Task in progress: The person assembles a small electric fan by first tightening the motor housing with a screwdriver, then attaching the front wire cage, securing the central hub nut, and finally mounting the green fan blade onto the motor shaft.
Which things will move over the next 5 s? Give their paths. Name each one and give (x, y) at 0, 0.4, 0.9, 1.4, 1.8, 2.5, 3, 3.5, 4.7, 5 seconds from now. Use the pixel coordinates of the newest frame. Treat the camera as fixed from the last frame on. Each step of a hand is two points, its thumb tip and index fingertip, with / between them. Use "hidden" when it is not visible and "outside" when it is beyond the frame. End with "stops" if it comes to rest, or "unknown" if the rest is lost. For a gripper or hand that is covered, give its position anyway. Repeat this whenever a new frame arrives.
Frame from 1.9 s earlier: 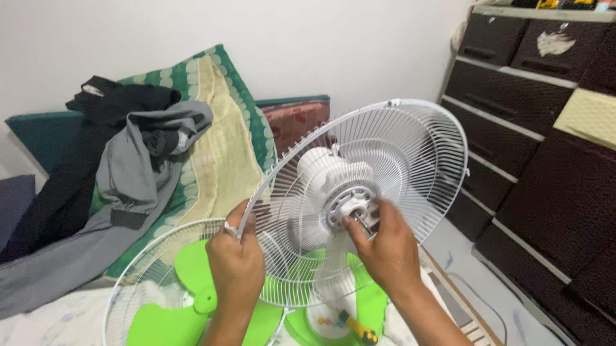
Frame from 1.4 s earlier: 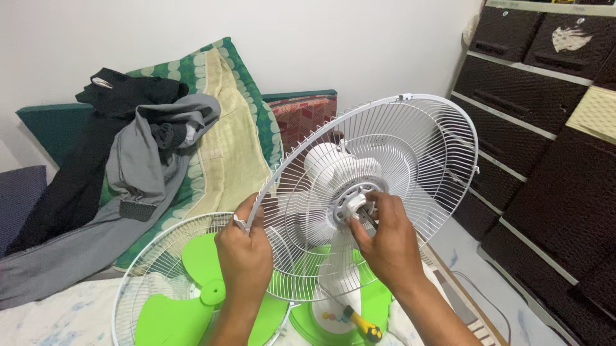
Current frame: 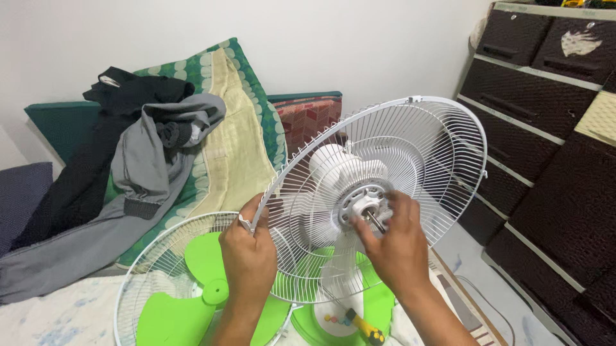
right hand: (355, 221)/(385, 198) (355, 218)/(380, 200) (356, 226)/(376, 197) (358, 224)/(384, 197) (354, 216)/(378, 205) (360, 218)/(386, 209) (359, 222)/(387, 202) (357, 229)/(383, 207) (363, 218)/(377, 200) (366, 217)/(377, 209)

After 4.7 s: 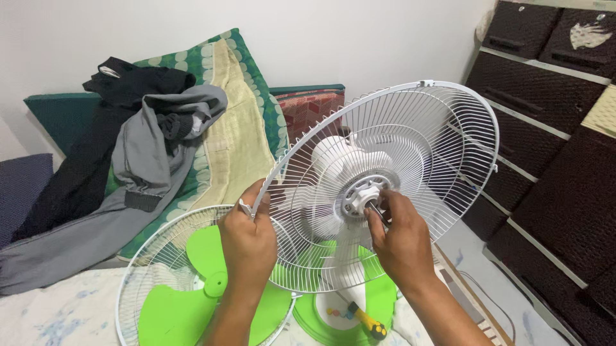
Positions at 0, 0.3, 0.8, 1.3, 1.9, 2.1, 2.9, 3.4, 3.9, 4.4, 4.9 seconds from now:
right hand: (366, 212)/(380, 194) (369, 211)/(380, 203) (371, 214)/(378, 187) (372, 214)/(383, 192) (364, 217)/(384, 185) (364, 219)/(385, 185) (361, 216)/(383, 185) (362, 214)/(383, 185) (361, 213)/(385, 186) (361, 205)/(388, 206) (361, 203)/(387, 190)

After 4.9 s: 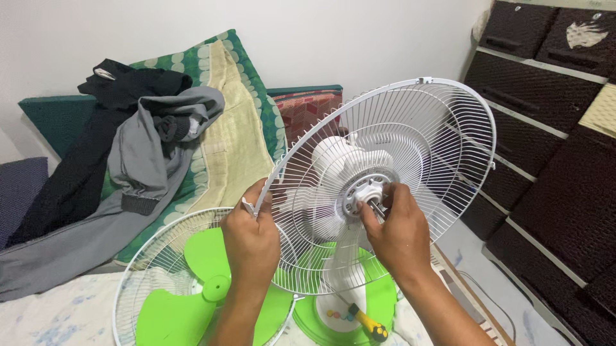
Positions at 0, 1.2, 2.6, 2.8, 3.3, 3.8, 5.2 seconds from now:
left hand: (267, 197)/(265, 182) (267, 197)/(264, 184) (266, 195)/(264, 182) (266, 194)/(265, 180) (269, 194)/(268, 181) (276, 207)/(274, 188) (264, 211)/(262, 198)
right hand: (360, 204)/(386, 191) (354, 202)/(382, 206) (353, 210)/(379, 201) (352, 209)/(381, 199) (353, 207)/(383, 203) (358, 218)/(378, 195) (356, 196)/(377, 207)

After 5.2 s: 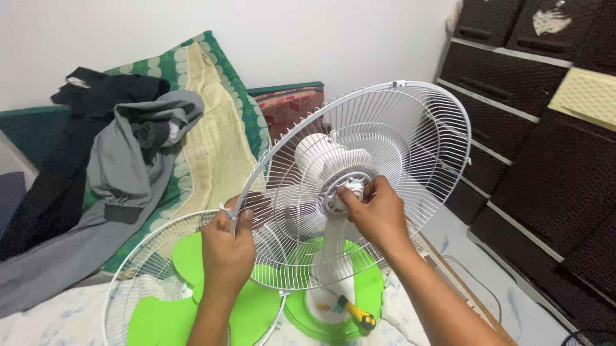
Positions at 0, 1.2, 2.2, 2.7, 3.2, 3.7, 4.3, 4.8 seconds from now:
right hand: (340, 190)/(361, 200) (339, 200)/(365, 184) (338, 194)/(361, 194) (340, 191)/(361, 196) (337, 204)/(358, 181) (338, 204)/(358, 190) (345, 197)/(370, 188) (345, 194)/(369, 195)

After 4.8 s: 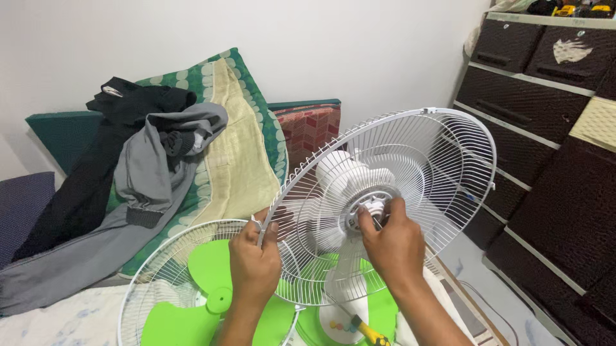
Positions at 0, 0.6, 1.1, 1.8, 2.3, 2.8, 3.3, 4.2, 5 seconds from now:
right hand: (361, 211)/(385, 213) (361, 208)/(384, 213) (360, 207)/(381, 213) (356, 208)/(381, 212) (358, 207)/(378, 213) (362, 206)/(379, 217) (362, 206)/(378, 216) (352, 220)/(375, 210) (354, 218)/(376, 205)

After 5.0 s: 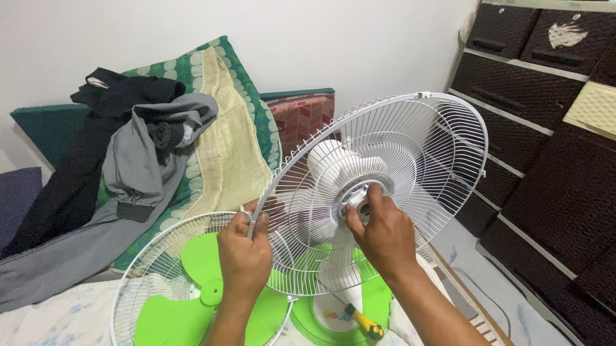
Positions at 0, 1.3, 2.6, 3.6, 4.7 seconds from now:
right hand: (348, 207)/(370, 195) (351, 203)/(373, 199) (356, 219)/(380, 197) (347, 204)/(375, 196) (352, 200)/(373, 201)

